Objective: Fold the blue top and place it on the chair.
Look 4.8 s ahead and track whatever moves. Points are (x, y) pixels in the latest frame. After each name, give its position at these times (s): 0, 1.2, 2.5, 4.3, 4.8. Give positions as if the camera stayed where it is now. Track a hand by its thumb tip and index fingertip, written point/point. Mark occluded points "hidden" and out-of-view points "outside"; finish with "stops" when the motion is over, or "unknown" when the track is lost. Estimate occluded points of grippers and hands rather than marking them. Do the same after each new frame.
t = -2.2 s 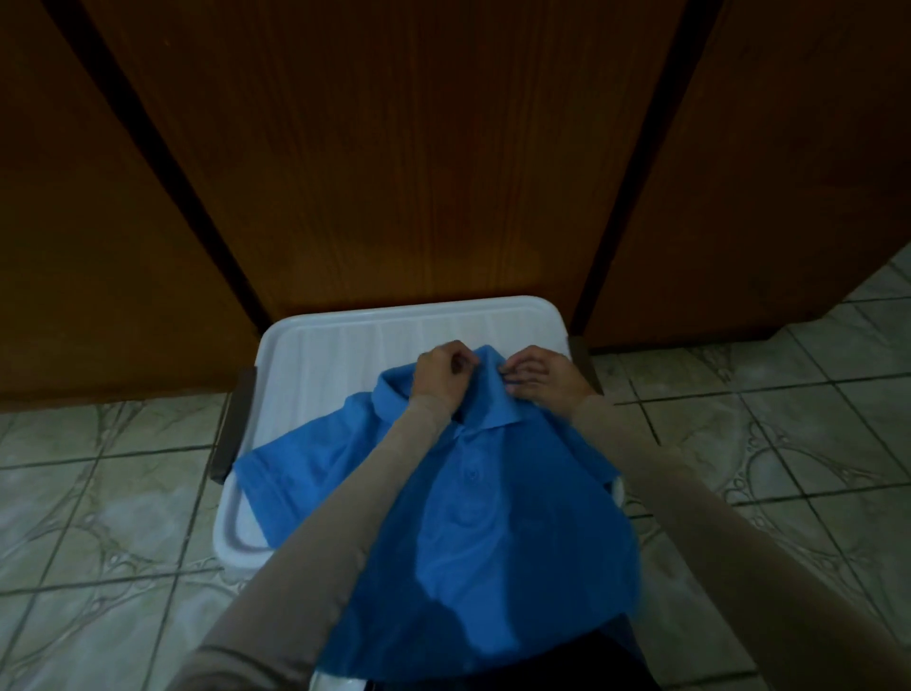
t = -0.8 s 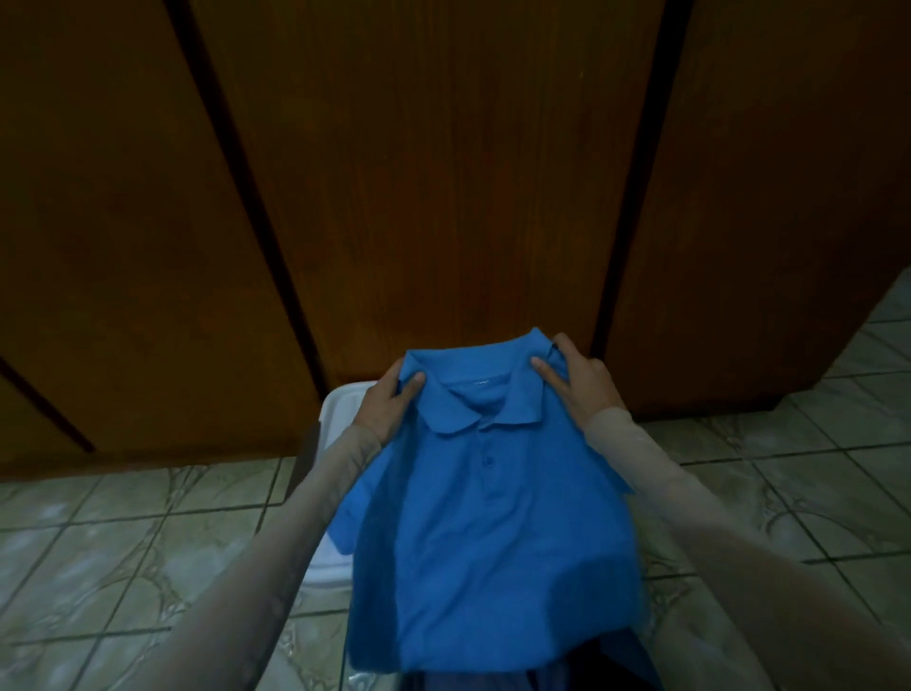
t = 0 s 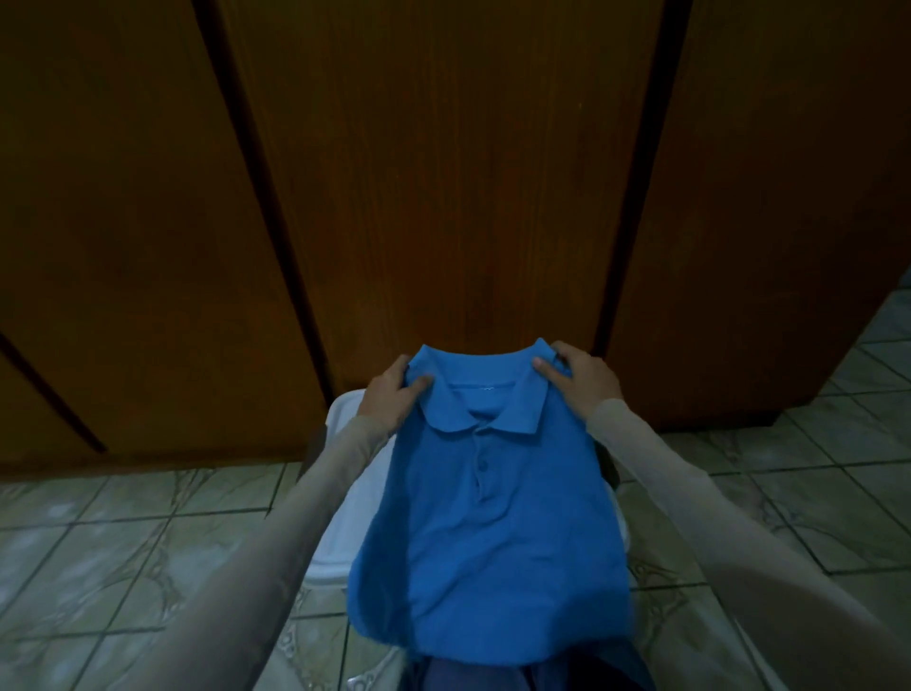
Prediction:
blue polo shirt: (494, 513) (474, 496) (509, 455) (511, 319) (494, 416)
left hand: (435, 372)/(423, 359) (377, 464)/(392, 445) (447, 296)/(462, 311) (330, 167)/(332, 173) unknown
right hand: (532, 356)/(541, 350) (453, 454)/(451, 454) (527, 315)/(514, 305) (774, 117)/(729, 159) unknown

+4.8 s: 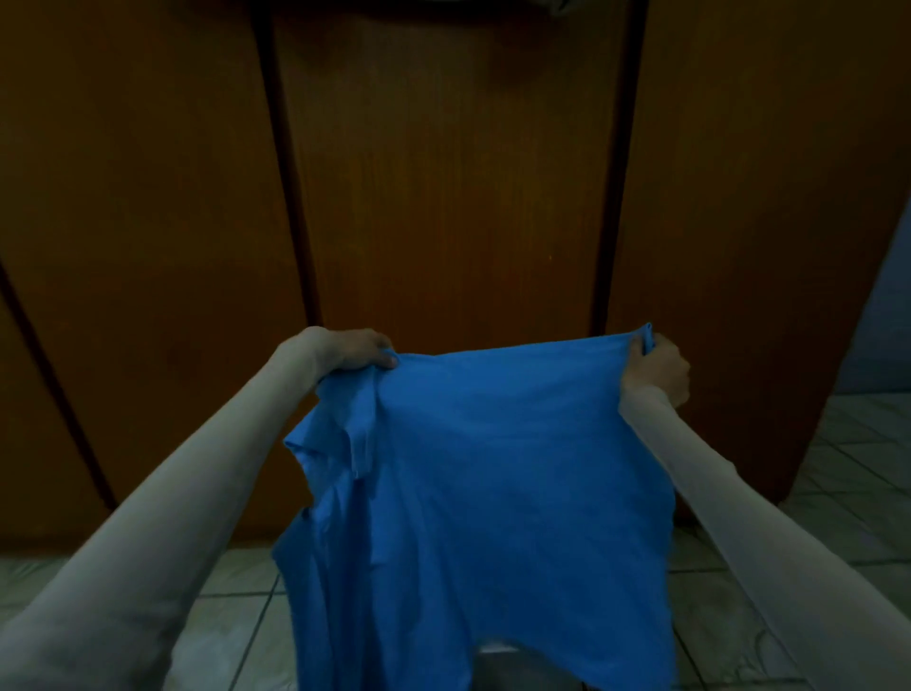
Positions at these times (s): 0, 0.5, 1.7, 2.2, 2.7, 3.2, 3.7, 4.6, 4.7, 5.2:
blue polo shirt: (484, 495) (478, 551) (464, 576) (456, 573) (456, 566) (457, 572) (464, 579) (457, 594) stops

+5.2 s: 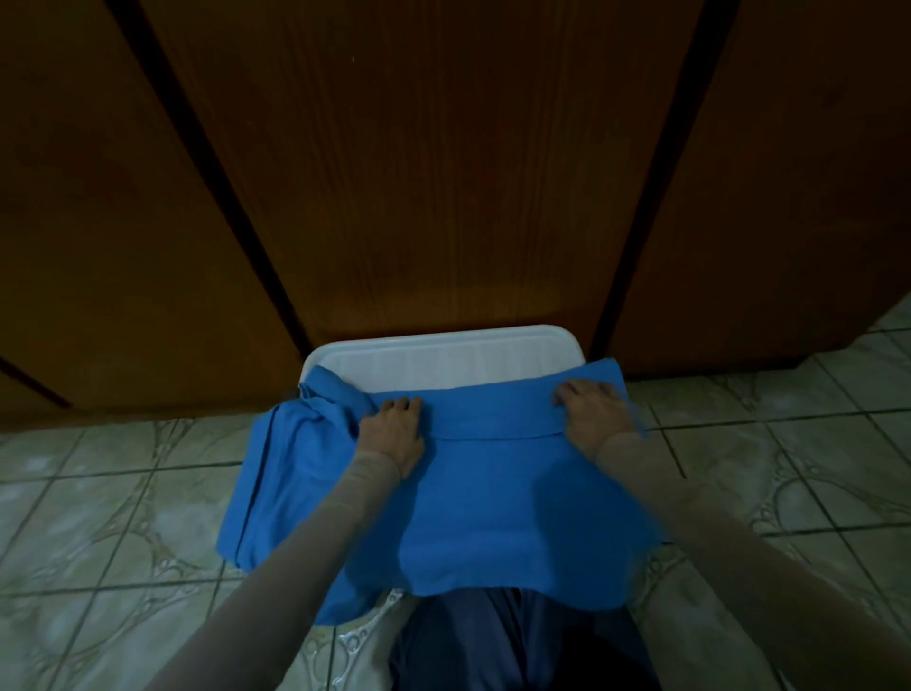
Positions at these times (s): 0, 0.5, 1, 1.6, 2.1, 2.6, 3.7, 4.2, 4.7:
left hand: (417, 426)/(416, 391) (449, 436)/(443, 397) (309, 398)/(289, 387) (272, 442)/(293, 442) (324, 404)/(314, 426) (280, 428)/(298, 402) (322, 437)/(302, 412) (379, 447)/(370, 411) (388, 451)/(375, 399)
right hand: (565, 408)/(554, 387) (531, 424)/(533, 386) (419, 436)/(403, 401) (332, 436)/(331, 420) (381, 480)/(382, 458) (371, 505)/(362, 479) (394, 421)/(411, 429) (414, 446)/(421, 402) (496, 436)/(498, 390)

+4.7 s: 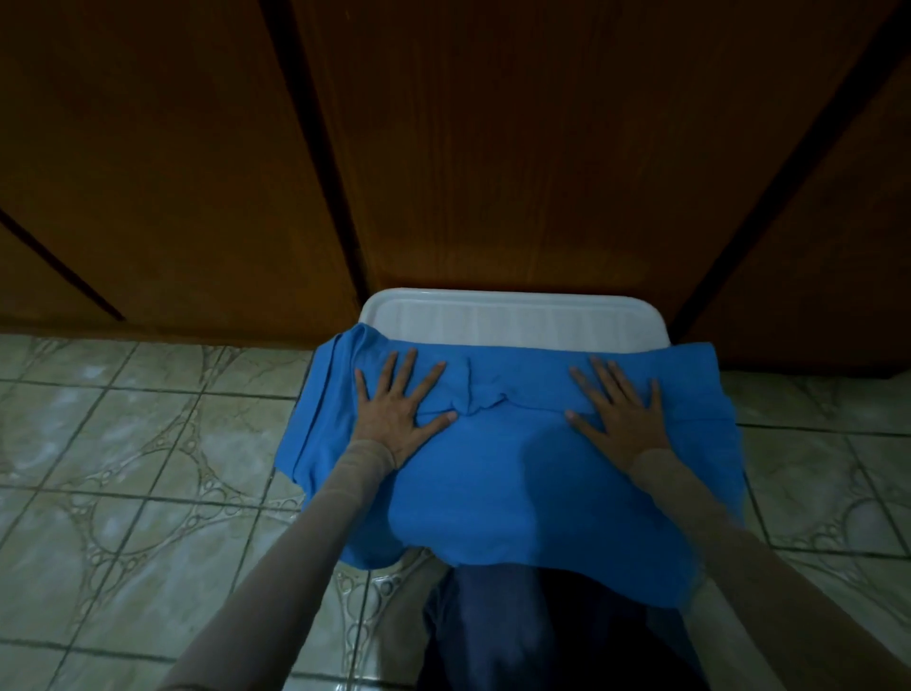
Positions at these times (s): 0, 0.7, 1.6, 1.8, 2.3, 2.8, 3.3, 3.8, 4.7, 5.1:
blue polo shirt: (512, 456) (513, 406) (525, 415) (524, 411) (510, 384) (512, 362) (512, 362) (513, 365) (517, 367) (521, 358)
left hand: (454, 413)/(440, 355) (455, 354)/(439, 307) (517, 513)/(494, 474) (479, 499)/(489, 464) (477, 396)/(468, 404) (489, 338)/(472, 340) (490, 353)/(477, 331) (572, 405)/(575, 368) (381, 391)/(372, 372) (352, 346)/(353, 338)
right hand: (573, 413)/(573, 363) (575, 349)/(574, 310) (637, 510)/(627, 468) (678, 505)/(639, 475) (703, 400)/(710, 386) (700, 359)/(716, 363) (704, 361)/(718, 350) (608, 383)/(601, 359) (478, 361)/(477, 344) (466, 312)/(454, 302)

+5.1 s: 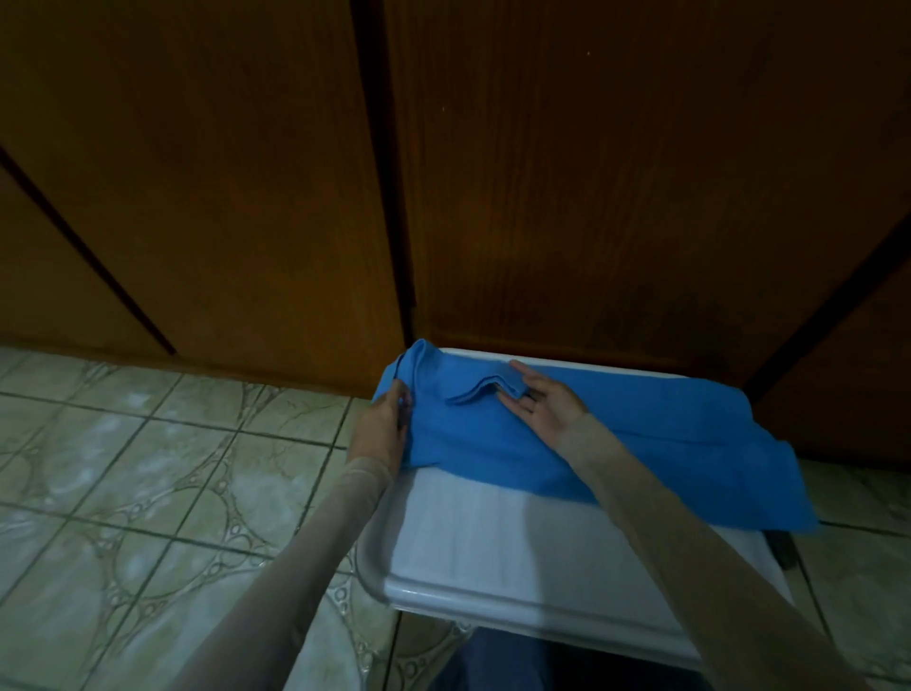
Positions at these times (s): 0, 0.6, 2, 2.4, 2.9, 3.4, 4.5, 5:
blue polo shirt: (576, 435) (571, 434) (566, 438) (544, 431) (550, 434) (501, 422) (467, 415) (502, 427)
left hand: (403, 407)/(404, 398) (435, 395)/(433, 408) (513, 437)/(503, 392) (617, 453)/(613, 410) (627, 453)/(633, 414) (538, 385)/(552, 402) (393, 361)/(377, 361) (428, 385)/(412, 353)
right hand: (521, 382)/(507, 370) (510, 423)/(502, 396) (565, 440)/(585, 402) (733, 436)/(753, 422) (755, 422)/(761, 428) (563, 390)/(565, 376) (521, 411)/(551, 385) (578, 438)/(578, 415)

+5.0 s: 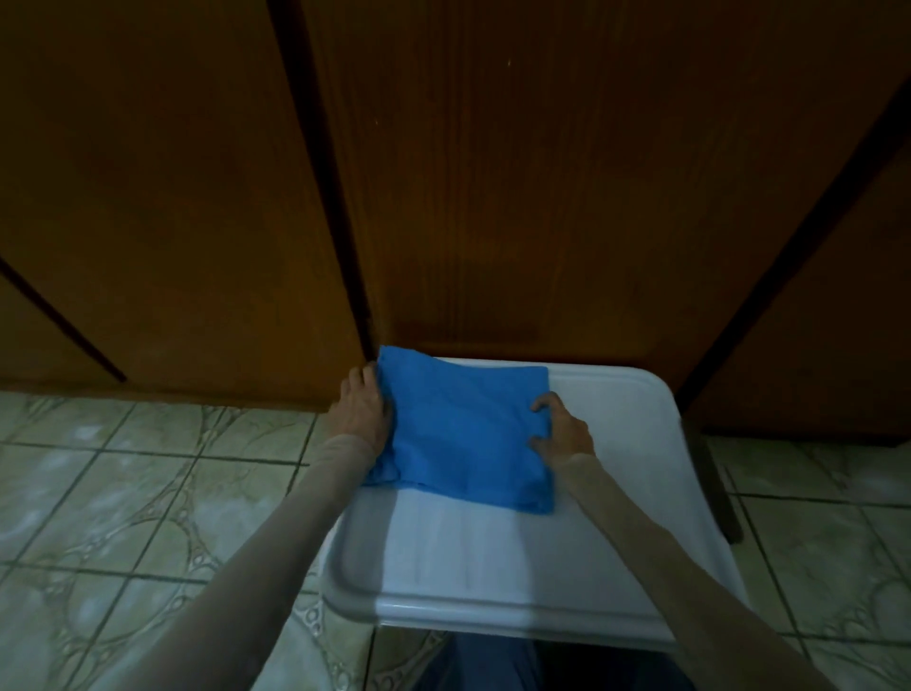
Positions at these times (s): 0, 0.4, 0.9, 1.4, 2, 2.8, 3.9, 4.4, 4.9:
blue polo shirt: (463, 430) (544, 458) (518, 470) (522, 459) stops
left hand: (386, 394)/(369, 363) (524, 440)/(512, 400) (554, 493)/(516, 441) (526, 460)/(517, 423) (521, 436)/(504, 392) (449, 488)/(482, 455) (453, 443)/(442, 445) (526, 432)/(513, 398) (506, 439)/(486, 402)
right hand: (537, 436)/(535, 412) (609, 498)/(624, 482) (576, 484)/(572, 454) (527, 460)/(532, 422) (525, 428)/(538, 390) (593, 474)/(566, 433) (597, 445)/(603, 466) (537, 436)/(546, 400) (537, 443)/(576, 410)

